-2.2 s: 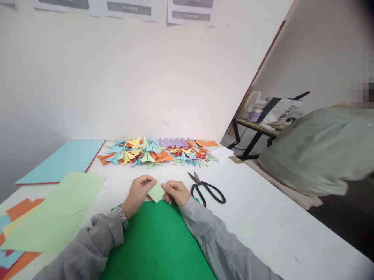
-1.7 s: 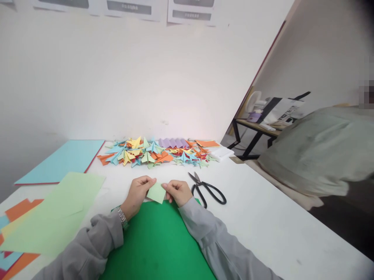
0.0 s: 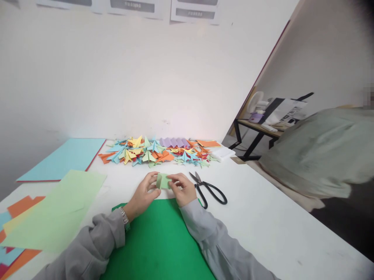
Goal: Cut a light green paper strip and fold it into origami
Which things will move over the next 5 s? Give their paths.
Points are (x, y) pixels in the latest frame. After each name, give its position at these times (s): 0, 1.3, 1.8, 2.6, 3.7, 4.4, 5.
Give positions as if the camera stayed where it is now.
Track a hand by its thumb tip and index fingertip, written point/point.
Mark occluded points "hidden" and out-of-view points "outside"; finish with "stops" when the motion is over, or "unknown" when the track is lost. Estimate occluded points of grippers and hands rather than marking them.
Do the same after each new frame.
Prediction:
left hand: (162, 189)/(161, 175) (155, 177)/(153, 177) (158, 179)/(155, 179) (162, 186)/(160, 179) (161, 184)/(154, 171) (162, 187)/(160, 179) (163, 188)/(162, 186)
right hand: (170, 182)/(166, 178) (160, 196)/(157, 188) (162, 191)/(162, 188) (165, 184)/(167, 185) (164, 186)/(166, 185) (163, 188)/(166, 186) (163, 187)/(166, 188)

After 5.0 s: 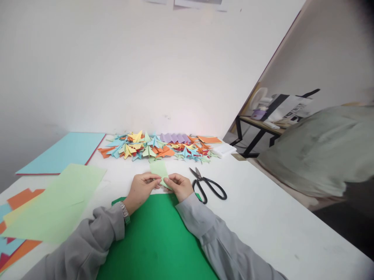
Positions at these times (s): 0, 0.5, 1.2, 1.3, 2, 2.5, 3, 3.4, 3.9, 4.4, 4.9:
small light green folded paper: (160, 171) (160, 172) (161, 173) (162, 173) (160, 173) (157, 177) stops
left hand: (163, 180)/(162, 179) (163, 179)/(150, 177) (163, 181)/(152, 179) (163, 183)/(152, 179) (161, 181)/(151, 180) (163, 185)/(160, 194) (161, 185)/(156, 199) (161, 183)/(157, 198) (161, 183)/(160, 195) (160, 181)/(157, 195) (161, 183)/(157, 195)
right hand: (163, 179)/(166, 181) (165, 177)/(167, 179) (165, 177)/(167, 179) (166, 177)/(168, 179) (166, 177)/(168, 179) (163, 181)/(166, 183) (158, 184)/(163, 185) (159, 184)/(164, 191) (159, 184)/(173, 193) (165, 178)/(173, 194) (161, 181)/(165, 192)

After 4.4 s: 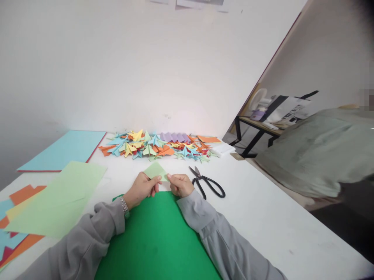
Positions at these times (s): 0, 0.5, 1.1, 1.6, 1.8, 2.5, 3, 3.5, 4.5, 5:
left hand: (163, 177)/(160, 189) (164, 178)/(159, 190) (167, 188)/(166, 197) (165, 187)/(163, 195) (165, 185)/(161, 193) (163, 185)/(161, 191) (164, 183)/(157, 187) (162, 178)/(151, 189) (165, 180)/(161, 187) (162, 176)/(159, 184)
right hand: (168, 173)/(175, 188) (164, 176)/(167, 187) (163, 181)/(166, 191) (162, 182)/(167, 193) (164, 180)/(169, 191) (161, 183)/(164, 190) (163, 179)/(170, 190) (167, 175)/(172, 189) (163, 180)/(165, 188) (163, 177)/(167, 188)

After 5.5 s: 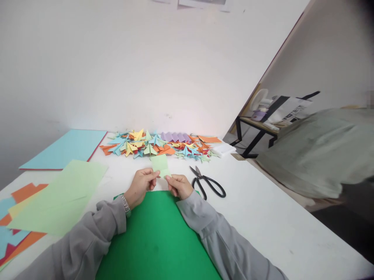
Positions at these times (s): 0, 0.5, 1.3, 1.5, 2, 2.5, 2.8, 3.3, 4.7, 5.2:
small light green folded paper: (160, 166) (162, 167) (162, 166) (161, 165) (161, 164) (162, 166) (163, 166) (166, 170) stops
left hand: (160, 171)/(156, 179) (162, 173)/(156, 181) (163, 173)/(157, 181) (160, 170)/(155, 181) (158, 166)/(155, 179) (164, 174)/(157, 187) (161, 170)/(157, 187) (164, 173)/(157, 185) (156, 167)/(158, 164) (160, 171)/(159, 167)
right hand: (166, 175)/(169, 188) (165, 176)/(165, 186) (164, 175)/(170, 189) (164, 175)/(169, 188) (162, 177)/(168, 191) (161, 179)/(164, 189) (162, 177)/(164, 188) (161, 181)/(164, 188) (168, 175)/(172, 171) (166, 182)/(163, 175)

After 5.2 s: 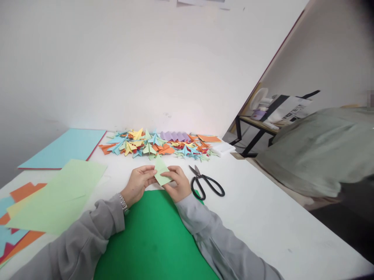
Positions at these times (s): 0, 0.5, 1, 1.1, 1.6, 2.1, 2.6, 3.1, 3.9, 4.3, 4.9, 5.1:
left hand: (158, 172)/(157, 167) (162, 176)/(158, 172) (162, 180)/(159, 174) (163, 180)/(159, 174) (163, 179)/(158, 174) (162, 176)/(162, 167) (163, 177)/(163, 175) (164, 180)/(160, 167) (164, 179)/(161, 184) (164, 181)/(160, 191) stops
right hand: (164, 182)/(160, 176) (164, 175)/(168, 171) (164, 177)/(166, 173) (164, 176)/(166, 176) (163, 176)/(165, 176) (164, 174)/(165, 176) (164, 175)/(165, 176) (165, 175)/(166, 176) (162, 179)/(164, 178) (162, 181)/(164, 180) (160, 179)/(164, 189) (160, 181)/(162, 188)

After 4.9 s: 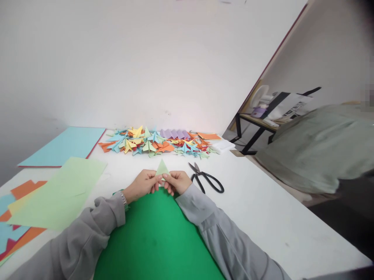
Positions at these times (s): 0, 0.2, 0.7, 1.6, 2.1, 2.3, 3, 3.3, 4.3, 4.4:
left hand: (164, 176)/(161, 184) (163, 175)/(160, 184) (162, 175)/(160, 183) (159, 172)/(157, 180) (160, 172)/(157, 180) (161, 173)/(159, 181) (164, 174)/(161, 183) (162, 173)/(162, 183) (165, 184)/(161, 191) (165, 183)/(160, 192)
right hand: (162, 174)/(165, 184) (162, 176)/(164, 183) (159, 175)/(168, 184) (168, 165)/(165, 179) (167, 170)/(174, 186) (164, 170)/(166, 184) (161, 176)/(170, 186) (163, 174)/(163, 182) (160, 177)/(163, 189) (160, 178)/(164, 189)

